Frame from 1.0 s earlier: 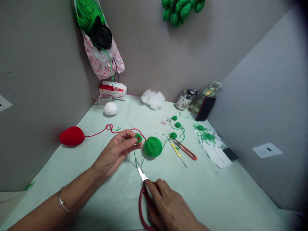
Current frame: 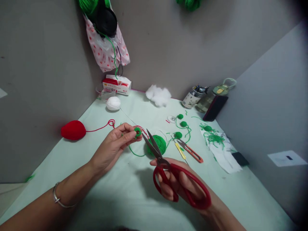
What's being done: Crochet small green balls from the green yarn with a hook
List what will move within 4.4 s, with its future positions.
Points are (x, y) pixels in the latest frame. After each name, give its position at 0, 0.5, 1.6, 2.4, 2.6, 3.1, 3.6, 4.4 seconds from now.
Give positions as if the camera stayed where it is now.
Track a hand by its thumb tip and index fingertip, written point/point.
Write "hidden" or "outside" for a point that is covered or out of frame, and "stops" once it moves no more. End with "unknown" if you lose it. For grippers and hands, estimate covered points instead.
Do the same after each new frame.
red-handled scissors: (168, 169) (164, 165) (165, 170) (161, 157) (158, 157) (158, 159) (160, 159) (160, 157)
small green crochet piece: (138, 133) (140, 135) (143, 143) (143, 140) (145, 142) (146, 144) (147, 147) (148, 152)
left hand: (138, 131)/(134, 134) (142, 133)/(137, 137) (144, 138)/(143, 139) (144, 139)/(140, 145) (148, 141)/(144, 146) (151, 145)/(145, 147) (152, 148)/(147, 143) (151, 147)/(150, 145)
right hand: (180, 173)/(153, 164) (170, 162)/(148, 160) (180, 164)/(151, 170) (155, 170)/(157, 147) (152, 167)/(157, 146) (152, 168)/(158, 148) (157, 163)/(159, 147) (157, 163)/(159, 147)

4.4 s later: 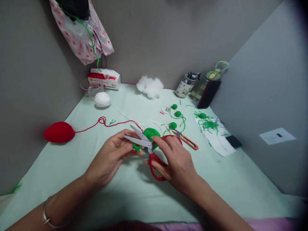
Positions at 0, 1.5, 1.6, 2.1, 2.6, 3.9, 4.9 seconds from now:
red-handled scissors: (153, 150) (152, 155) (152, 155) (153, 155) (154, 155) (147, 151) (148, 122)
small green crochet piece: (137, 146) (137, 151) (137, 151) (137, 151) (138, 152) (132, 144) (123, 133)
left hand: (140, 141)/(139, 139) (137, 146)/(131, 145) (137, 146)/(130, 146) (136, 147)/(132, 146) (140, 148)/(136, 146) (137, 145)/(133, 140) (128, 134)/(123, 127)
right hand: (150, 156)/(150, 140) (148, 163)/(149, 145) (149, 163)/(150, 144) (149, 165)/(149, 145) (156, 160)/(149, 145) (148, 159)/(142, 146) (136, 130)/(138, 122)

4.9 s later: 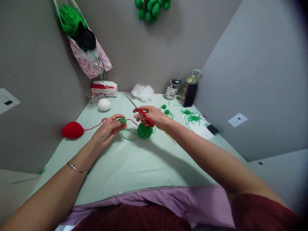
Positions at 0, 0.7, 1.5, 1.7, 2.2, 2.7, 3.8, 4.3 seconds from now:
red-handled scissors: (141, 112) (143, 123) (146, 122) (146, 123) (146, 123) (148, 122) (147, 124) (147, 125)
small green crochet piece: (123, 121) (133, 126) (137, 129) (137, 129) (137, 130) (136, 128) (138, 132) (137, 134)
left hand: (127, 121)/(123, 118) (133, 123)/(133, 124) (137, 129)/(136, 130) (137, 130)/(136, 131) (137, 130)/(135, 131) (137, 129)/(133, 131) (139, 133)/(138, 134) (139, 133)/(137, 136)
right hand: (132, 117)/(133, 114) (131, 128)/(134, 119) (136, 128)/(139, 118) (136, 128)/(138, 119) (136, 127)/(140, 118) (138, 125)/(142, 118) (138, 131)/(140, 121) (138, 134)/(138, 122)

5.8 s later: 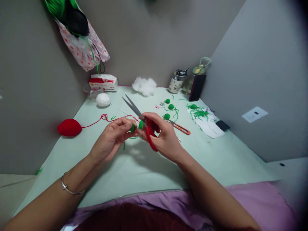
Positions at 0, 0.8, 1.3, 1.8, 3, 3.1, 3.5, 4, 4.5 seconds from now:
red-handled scissors: (145, 124) (140, 126) (140, 125) (140, 125) (129, 96) (129, 96) (139, 96) (133, 106) (135, 107)
small green crochet piece: (133, 128) hidden hidden (127, 125) (115, 112) (118, 115) (121, 119) (129, 119) (136, 126)
left hand: (135, 124)/(133, 128) (127, 120)/(124, 120) (127, 120)/(125, 120) (126, 120)/(123, 118) (113, 111)/(111, 111) (117, 113)/(114, 114) (124, 116)/(119, 119) (131, 121)/(127, 121) (136, 124)/(134, 126)
right hand: (139, 131)/(139, 121) (143, 131)/(137, 122) (145, 126)/(138, 118) (143, 127)/(137, 119) (127, 101)/(129, 96) (128, 101)/(129, 96) (133, 101)/(134, 96) (130, 103)/(131, 100) (140, 124)/(143, 124)

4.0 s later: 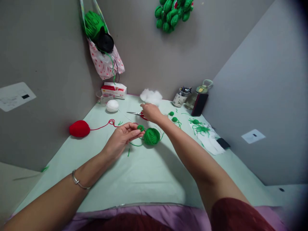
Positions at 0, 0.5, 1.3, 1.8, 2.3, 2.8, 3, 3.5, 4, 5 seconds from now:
small green crochet piece: (141, 128) (146, 136) (151, 137) (148, 137) (150, 139) (151, 141) (151, 142) (150, 147) (150, 144) (151, 151)
orange thread snips: (183, 141) (183, 141) (183, 141) (183, 141) (183, 141) (183, 141) (183, 141) (183, 141) (177, 136) (157, 148)
left hand: (143, 130)/(138, 130) (147, 133)/(144, 135) (153, 138)/(146, 136) (149, 137)/(147, 137) (152, 141)/(149, 140) (153, 142)/(149, 140) (153, 142)/(148, 141) (154, 146)/(150, 148) (152, 142)/(148, 143) (152, 142)/(149, 145)
right hand: (139, 112)/(139, 110) (151, 134)/(152, 134) (149, 144)/(147, 138) (150, 139)/(149, 136) (152, 140)/(153, 142) (154, 139)/(155, 139) (156, 139)/(155, 141) (154, 139)/(152, 141) (179, 138)/(179, 135) (157, 149)/(158, 154)

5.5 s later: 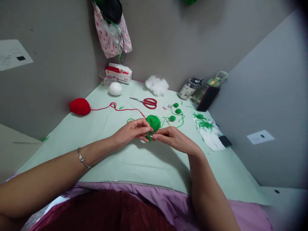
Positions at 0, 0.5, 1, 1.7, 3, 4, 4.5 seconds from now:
small green crochet piece: (149, 137) (149, 133) (149, 136) (152, 128) (171, 101) (166, 93) (166, 93)
orange thread snips: hidden hidden hidden (160, 121) (178, 98) (185, 119) (192, 137)
left hand: (152, 129)/(150, 131) (150, 125)/(147, 128) (152, 126)/(147, 129) (149, 126)/(144, 126) (150, 125)/(147, 126) (144, 120)/(141, 120) (133, 109)/(132, 109)
right hand: (152, 137)/(156, 145) (151, 133)/(153, 141) (151, 134)/(154, 143) (153, 126)/(157, 130) (171, 96)/(172, 98) (174, 139)/(167, 129) unknown

